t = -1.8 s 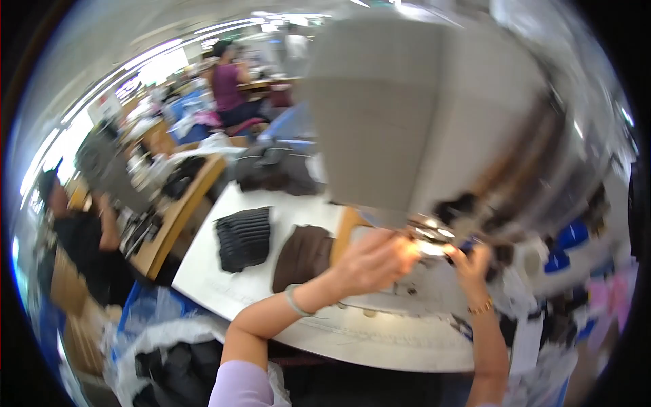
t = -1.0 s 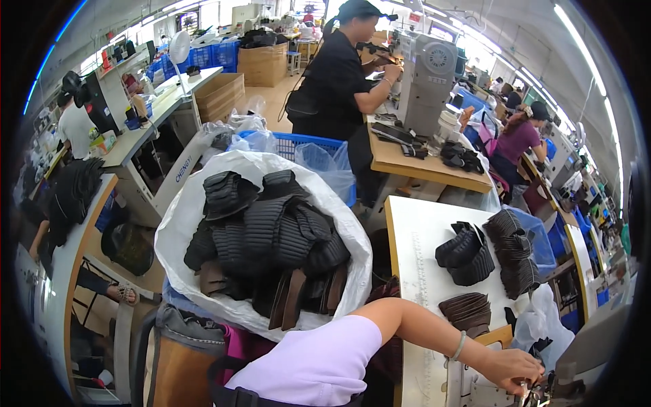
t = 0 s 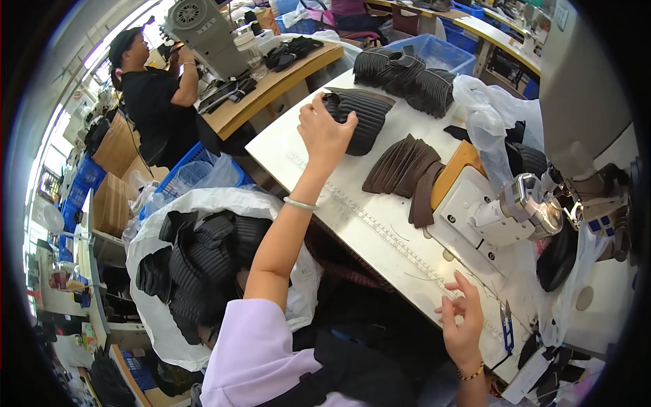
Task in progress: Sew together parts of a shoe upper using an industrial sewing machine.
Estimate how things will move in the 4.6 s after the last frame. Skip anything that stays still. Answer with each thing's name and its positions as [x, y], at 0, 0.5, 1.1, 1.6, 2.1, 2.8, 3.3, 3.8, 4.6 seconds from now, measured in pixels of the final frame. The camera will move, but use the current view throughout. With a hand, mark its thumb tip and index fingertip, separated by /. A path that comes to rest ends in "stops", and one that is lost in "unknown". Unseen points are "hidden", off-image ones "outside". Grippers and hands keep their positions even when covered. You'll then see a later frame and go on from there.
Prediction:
stack of black and brown shoe uppers: [358, 124] [351, 128] [338, 136] [324, 172] [161, 230] [196, 277] [194, 275] [201, 285] [210, 257]
large white woven sack: [214, 275] [214, 275] [214, 275] [214, 275] [214, 275] [215, 285] [216, 281] [200, 283] [279, 246]
left hand: [349, 115]/[317, 93] [345, 121]/[328, 114] [338, 167]/[324, 137] [325, 202]/[315, 167] [151, 230]/[162, 223] [178, 271]/[175, 276] [181, 258]/[176, 252] [194, 265]/[183, 253] [197, 218]/[191, 214]
right hand: [443, 300]/[454, 272] [357, 115]/[375, 106] [332, 142]/[336, 128] [327, 181]/[326, 159] [298, 256]/[277, 232] [306, 259]/[286, 239] [271, 229]/[265, 201] [238, 196]/[249, 199] [323, 249]/[323, 239]

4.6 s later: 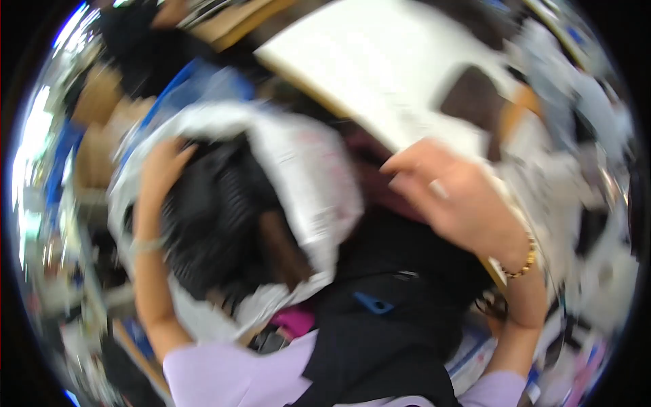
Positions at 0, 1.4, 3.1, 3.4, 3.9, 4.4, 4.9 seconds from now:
curved brown leather strip: hidden hidden [565, 222] [571, 217] [579, 223] [584, 225] [585, 224]
left hand: [189, 150]/[181, 146] [489, 101]/[486, 79] [566, 177]/[590, 187] [565, 197]/[583, 202] [572, 200]/[592, 204] [577, 182]/[599, 195] [579, 186]/[601, 196]
right hand: [406, 186]/[403, 172] [565, 244]/[588, 231] [586, 230]/[591, 219] [585, 231]/[590, 217] [581, 232]/[588, 219] [587, 225]/[599, 214] [584, 225]/[596, 214]

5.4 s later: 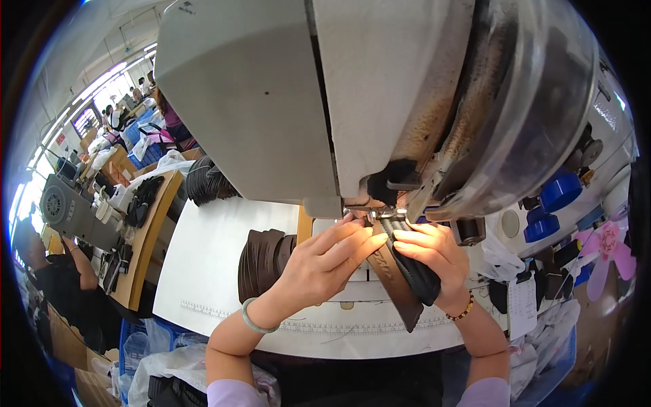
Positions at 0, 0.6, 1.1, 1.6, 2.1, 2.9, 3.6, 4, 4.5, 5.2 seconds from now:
curved brown leather strip: [391, 275] [348, 237] [386, 280] [382, 270] [381, 274] [360, 274] [342, 289] [335, 277] [337, 272] [354, 286]
black ribbed shoe panel: [415, 265] [404, 261] [409, 258] [403, 251] [404, 251] [409, 263] [376, 299] [363, 300] [361, 307] [309, 263]
blue-handled thread snips: hidden hidden hidden hidden hidden [466, 317] [466, 317] [449, 312] [396, 280] [429, 266]
left hand: [352, 255]/[378, 238] [338, 246]/[352, 224] [351, 271]/[371, 249] [349, 259]/[368, 239] [361, 267]/[377, 248] [355, 263]/[375, 246] [337, 295]/[354, 293] [329, 299]/[344, 282] [339, 291]/[330, 271] [326, 309]/[340, 291]
right hand: [398, 264]/[398, 245] [398, 270]/[391, 260] [402, 272]/[395, 261] [395, 266]/[388, 251] [396, 267]/[391, 257] [519, 202]/[496, 175] [511, 203]/[495, 177] [454, 315]/[455, 304] [384, 284]/[401, 264] [417, 263]/[424, 259]

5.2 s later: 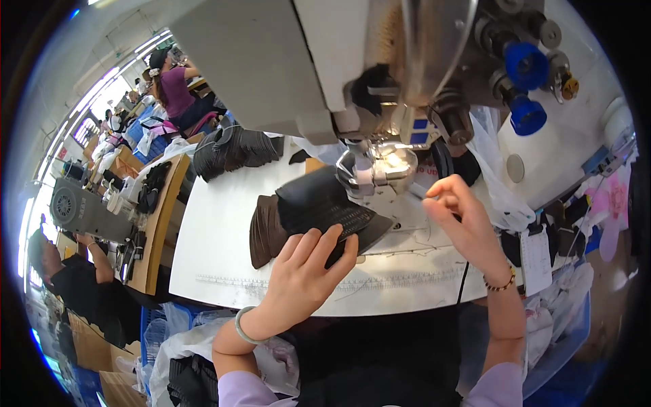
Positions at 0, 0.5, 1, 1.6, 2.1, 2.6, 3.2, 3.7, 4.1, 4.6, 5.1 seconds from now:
curved brown leather strip: [364, 232] [357, 239] [288, 235] [286, 225] [281, 221] hidden hidden hidden hidden hidden hidden
black ribbed shoe panel: [315, 203] [310, 209] [313, 220] [307, 233] [310, 239] stops
blue-handled thread snips: [435, 199] [418, 219] [417, 221] [415, 222] [403, 183] [410, 194] [452, 177] hidden hidden hidden hidden
shiny metal bobbin cover: [395, 166] [395, 166] [418, 164] [428, 174] [428, 174] hidden hidden hidden hidden [403, 166] [399, 164]
left hand: [338, 259]/[350, 238] [316, 260]/[333, 238] [292, 221]/[281, 205] [284, 205]/[283, 201] [275, 221]/[280, 211] [309, 220]/[316, 205] [355, 197]/[377, 169] [346, 182]/[354, 163] [347, 143]/[349, 149] [336, 140]/[337, 136] [320, 147]/[327, 143]
right hand: [424, 204]/[431, 202] [395, 221]/[407, 213] [398, 180]/[399, 148] [405, 213]/[393, 223] [394, 198]/[387, 193] [396, 185]/[394, 168] [419, 168]/[413, 168] [397, 123]/[394, 128] [392, 114]/[385, 118] [396, 129]/[409, 153] [404, 157]/[403, 161]

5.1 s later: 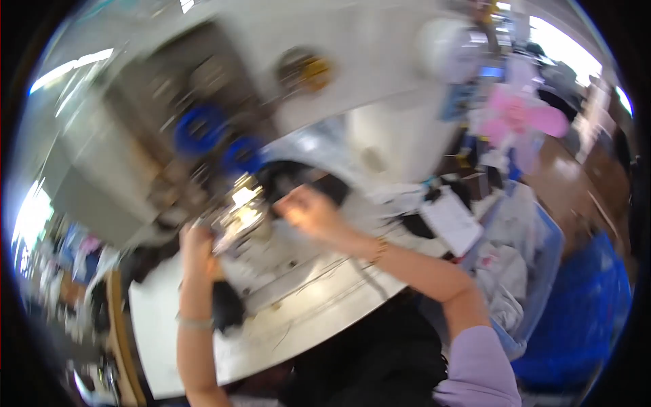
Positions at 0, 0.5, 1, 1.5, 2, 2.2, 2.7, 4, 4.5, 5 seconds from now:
curved brown leather strip: hidden hidden hidden [211, 302] [213, 307] [206, 314] [276, 273] [283, 266] stops
black ribbed shoe panel: [227, 305] [227, 305] [227, 305] [229, 298] [228, 304] [229, 312] [291, 243] [297, 237] stops
blue-handled thread snips: hidden [281, 237] [280, 243] [292, 292] [328, 273] stops
left hand: [206, 222]/[211, 216] [223, 203]/[229, 205] [216, 208]/[224, 212] [188, 285]/[193, 281] [203, 290]/[204, 262] [198, 298]/[194, 267] [237, 268]/[239, 242] [244, 261]/[248, 237] stops
right hand: [273, 202]/[276, 205] [273, 252]/[297, 221] [272, 268]/[291, 227] [309, 301]/[307, 272] [261, 326]/[217, 303] [260, 331]/[210, 309] [289, 258]/[266, 230] [285, 247]/[272, 226] stops

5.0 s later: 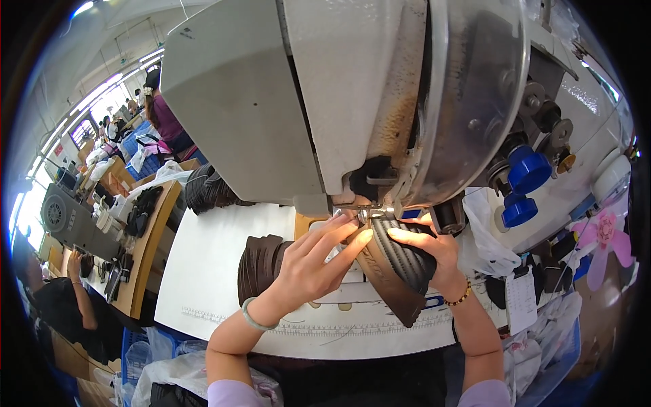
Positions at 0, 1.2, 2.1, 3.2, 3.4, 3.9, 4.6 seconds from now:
black ribbed shoe panel: [407, 256] [402, 254] [404, 253] [405, 252] [405, 253] [397, 245] [401, 257]
left hand: [345, 252]/[366, 234] [355, 255]/[377, 240] [351, 254]/[375, 239] [354, 253]/[374, 239] [355, 253]/[375, 239] [346, 255]/[361, 234] [348, 259]/[367, 244]
right hand: [391, 259]/[392, 237] [624, 171]/[625, 159] [625, 176]/[620, 168] [624, 176]/[619, 169] [621, 181]/[616, 173] [459, 278]/[457, 251] [399, 270]/[391, 253]

